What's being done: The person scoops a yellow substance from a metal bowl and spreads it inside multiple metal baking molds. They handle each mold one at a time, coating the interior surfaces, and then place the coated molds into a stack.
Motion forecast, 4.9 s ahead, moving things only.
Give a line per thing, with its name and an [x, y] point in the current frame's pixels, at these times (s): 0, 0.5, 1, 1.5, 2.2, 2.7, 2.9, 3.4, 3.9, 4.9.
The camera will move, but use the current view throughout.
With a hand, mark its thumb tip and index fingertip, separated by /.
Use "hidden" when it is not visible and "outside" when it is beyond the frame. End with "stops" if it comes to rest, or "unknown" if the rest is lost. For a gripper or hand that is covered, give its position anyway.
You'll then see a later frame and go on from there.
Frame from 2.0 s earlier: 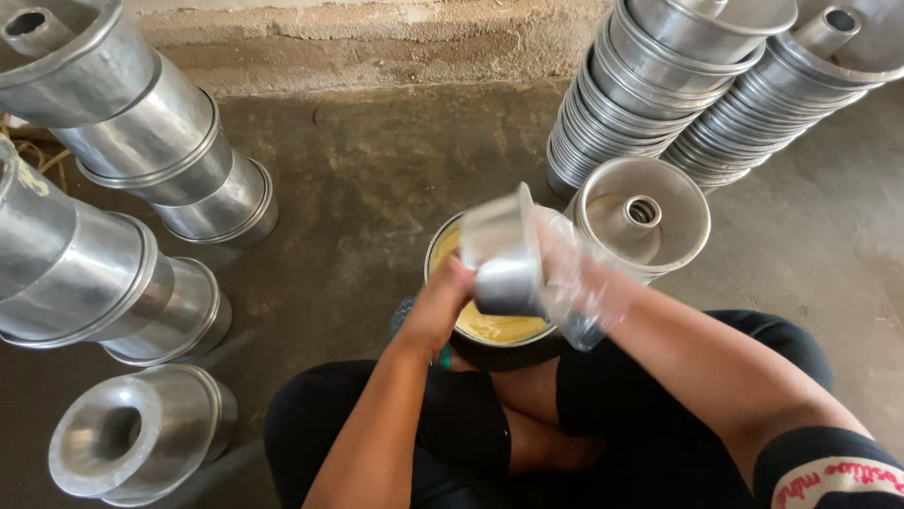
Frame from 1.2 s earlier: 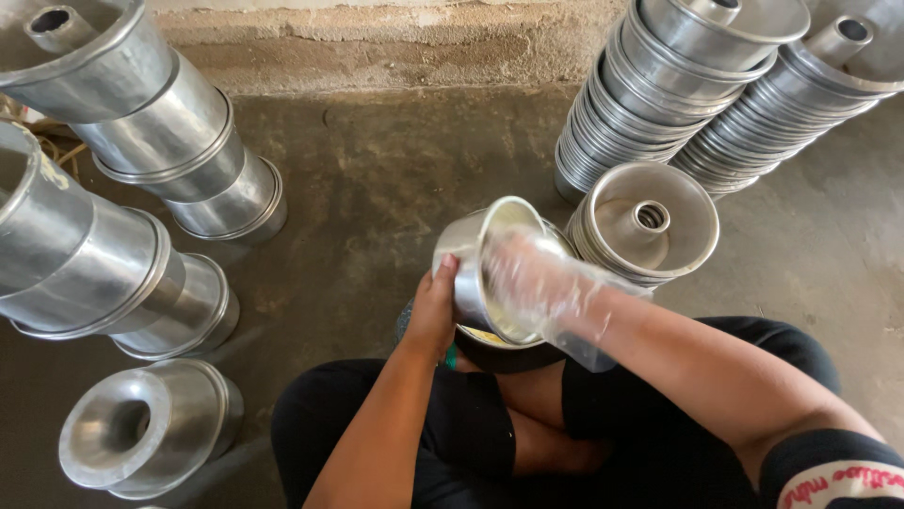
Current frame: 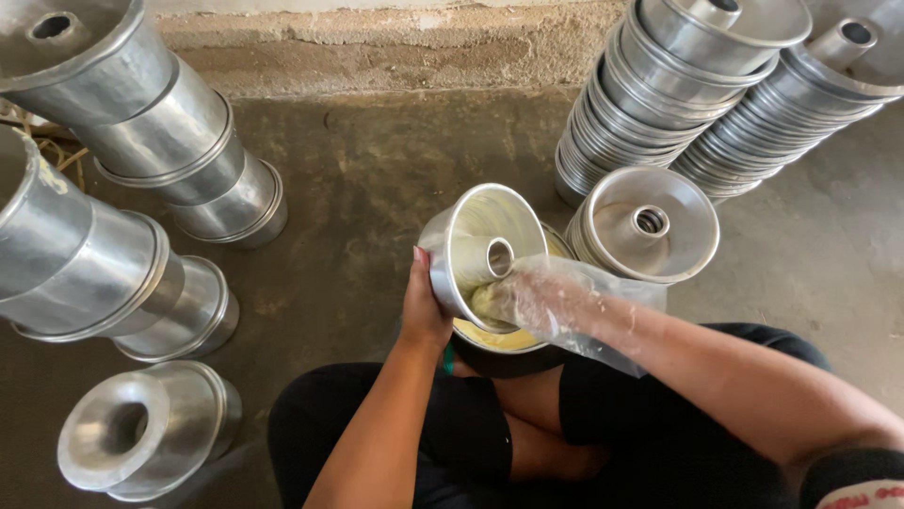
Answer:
aluminum tube cake mold: [486, 257] [501, 244] [486, 275] [499, 265] [501, 260] [486, 264] [491, 265] [481, 264] [407, 251] [150, 382]
left hand: [417, 252]/[453, 240] [484, 275]/[488, 258] [423, 254]/[454, 250] [489, 295]/[486, 270] [478, 295]/[488, 258] [438, 268]/[464, 258] [476, 279]/[493, 264] [423, 261]/[448, 255] [314, 262]/[348, 244] [117, 457]/[138, 407]
right hand: [516, 306]/[502, 306] [530, 250]/[511, 248] [532, 273]/[515, 272] [536, 262]/[517, 256] [532, 292]/[519, 291] [514, 314]/[508, 311] [535, 308]/[522, 307] [500, 310]/[480, 296] [468, 229]/[450, 217] [196, 371]/[188, 375]

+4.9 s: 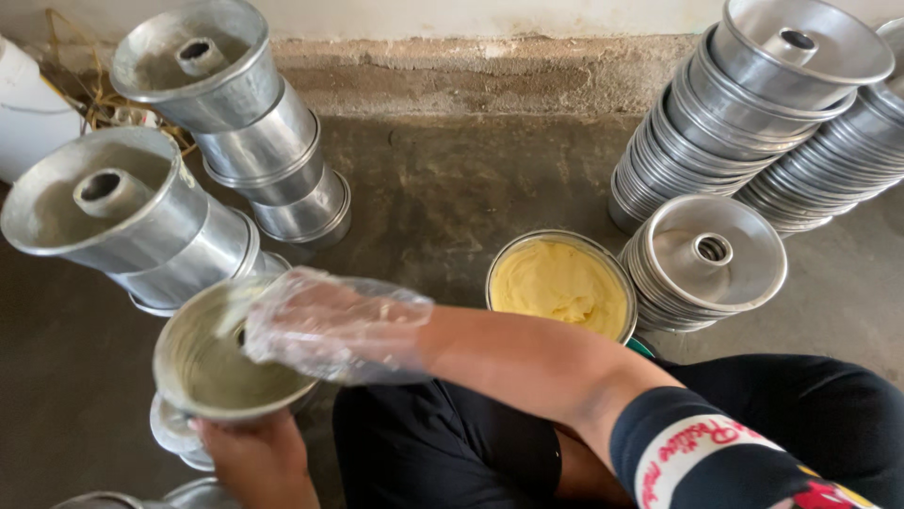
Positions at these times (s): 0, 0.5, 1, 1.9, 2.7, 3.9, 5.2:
aluminum tube cake mold: [236, 351] [177, 396] [173, 401] [173, 399] [174, 390] stops
aluminum tube cake mold: [713, 253] [713, 253] [713, 253] [713, 253] [713, 253] [713, 253] [725, 237]
left hand: [197, 419]/[214, 377] [224, 457]/[189, 452] [212, 463]/[184, 463] [214, 458]/[172, 457] [410, 307]/[383, 282] [533, 282]/[543, 276] [654, 286]/[655, 253]
right hand: [278, 343]/[271, 346] [205, 391]/[185, 390] [187, 402]/[168, 399] [189, 391]/[178, 380] [588, 216]/[551, 223] [725, 211]/[707, 214] [731, 222]/[719, 222]

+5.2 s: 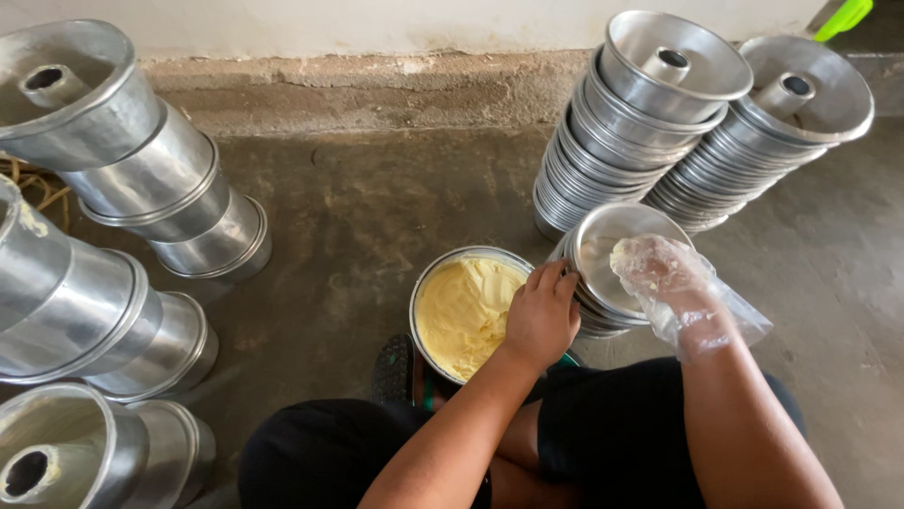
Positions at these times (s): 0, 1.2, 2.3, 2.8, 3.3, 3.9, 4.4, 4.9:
aluminum tube cake mold: [631, 260] [631, 261] [643, 263] [655, 258] [501, 280] [468, 314] [478, 309] [508, 305]
left hand: [574, 307]/[574, 274] [566, 308]/[565, 265] [635, 327]/[573, 244] [619, 319]/[573, 251] [452, 261]/[474, 270] [455, 305]/[466, 299] [443, 300]/[468, 295] [494, 342]/[492, 315]
right hand: [647, 239]/[638, 238] [640, 250]/[631, 243] [645, 236]/[637, 228] [662, 229]/[647, 217] [517, 300]/[515, 279] [474, 324]/[468, 318] [479, 283]/[465, 290] [501, 284]/[486, 284]

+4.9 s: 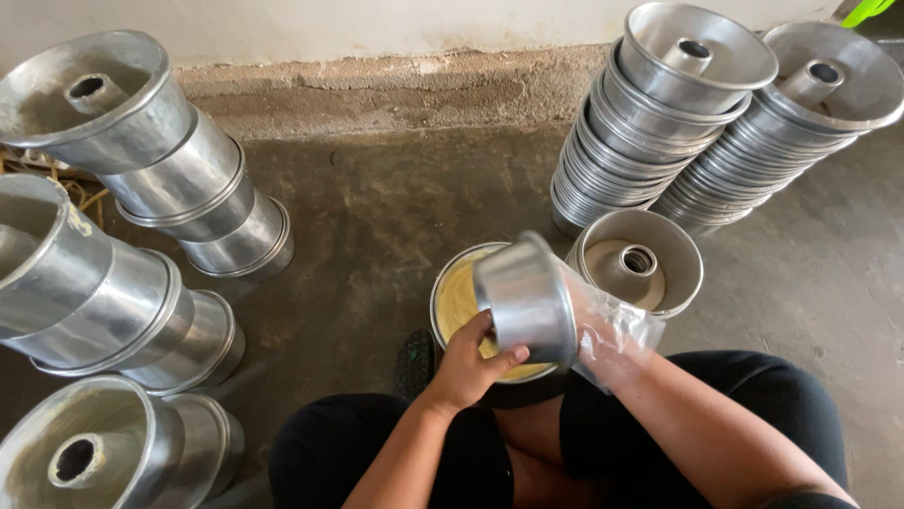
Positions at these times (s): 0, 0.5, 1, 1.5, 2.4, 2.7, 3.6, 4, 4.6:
aluminum tube cake mold: [525, 301] [522, 304] [513, 308] [494, 308] [527, 308] [517, 308] [433, 264] [459, 264] [463, 276]
left hand: [512, 339]/[510, 312] [518, 345]/[514, 316] [505, 331]/[506, 310] [482, 307]/[490, 298] [513, 332]/[516, 312] [512, 339]/[512, 313] [354, 280]/[392, 245] [383, 269]/[431, 245] [388, 261]/[428, 244]
right hand: [517, 281]/[502, 282] [501, 322]/[494, 311] [498, 329]/[486, 310] [498, 330]/[490, 300] [532, 289]/[510, 276] [504, 314]/[494, 290] [540, 278]/[518, 282] [515, 251]/[482, 254] [487, 294]/[473, 285]

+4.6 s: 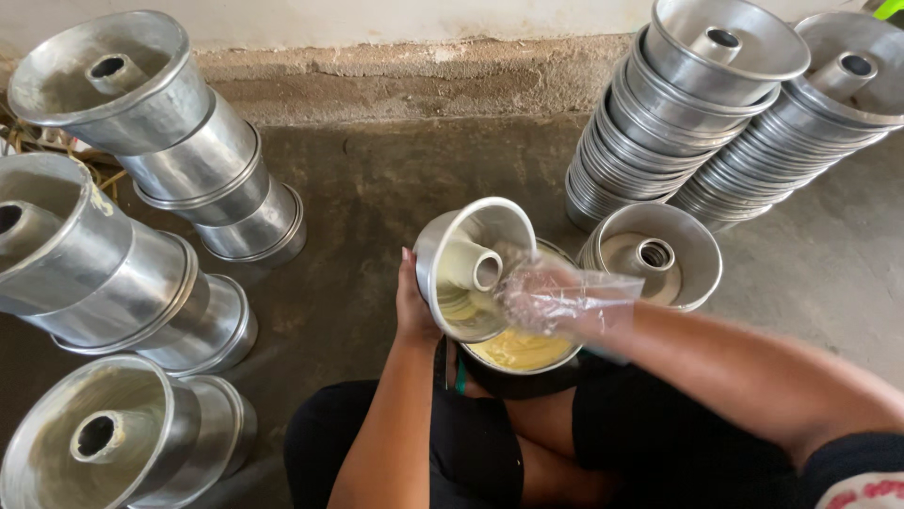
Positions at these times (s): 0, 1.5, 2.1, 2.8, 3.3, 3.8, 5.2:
aluminum tube cake mold: [476, 269] [501, 257] [506, 260] [497, 278] [494, 265] [529, 269] [524, 288]
left hand: [401, 252]/[441, 236] [489, 283]/[487, 260] [496, 291]/[494, 266] [445, 257]/[476, 261] [444, 260]/[475, 258] [510, 295]/[513, 275] [499, 283]/[512, 274]
right hand: [500, 288]/[486, 278] [525, 266]/[514, 253] [526, 267]/[514, 254] [514, 269]/[493, 262] [513, 275]/[496, 271] [536, 228]/[511, 247] [527, 259]/[515, 259]

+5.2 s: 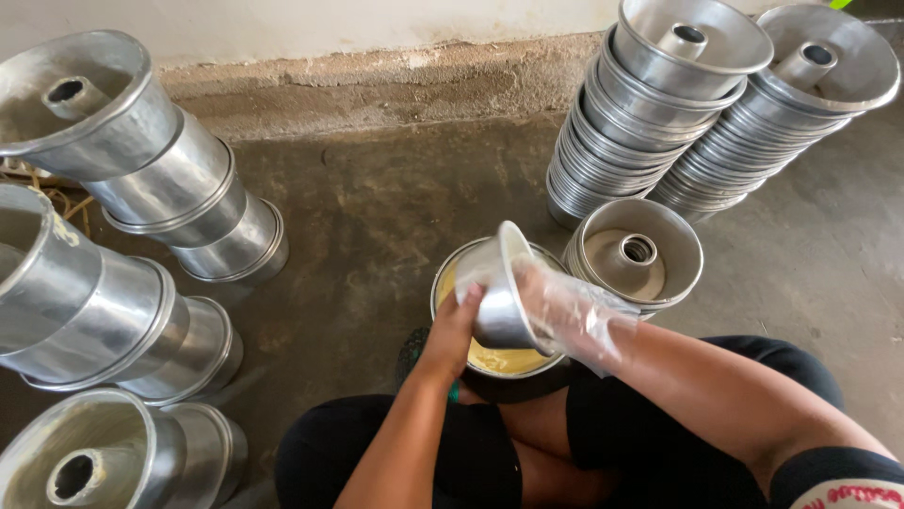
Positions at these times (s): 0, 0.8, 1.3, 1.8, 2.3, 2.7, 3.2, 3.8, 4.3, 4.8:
aluminum tube cake mold: [504, 290] [525, 284] [521, 283] [519, 280] [509, 281] [487, 281] [479, 276] [463, 266] [479, 265] [456, 249]
left hand: [478, 286]/[491, 276] [520, 338]/[505, 294] [519, 329]/[509, 287] [517, 326]/[509, 294] [502, 310]/[506, 291] [448, 280]/[467, 278] [408, 264]/[447, 253] [419, 274]/[441, 265] [475, 288]/[475, 273] [484, 305]/[452, 272]
right hand: [505, 260]/[494, 262] [517, 254]/[493, 284] [517, 238]/[500, 251] [514, 246]/[498, 257] [517, 242]/[503, 250] [496, 305]/[495, 295] [502, 288]/[494, 291] [478, 310]/[466, 312] [472, 257]/[461, 257] [475, 237]/[461, 236]

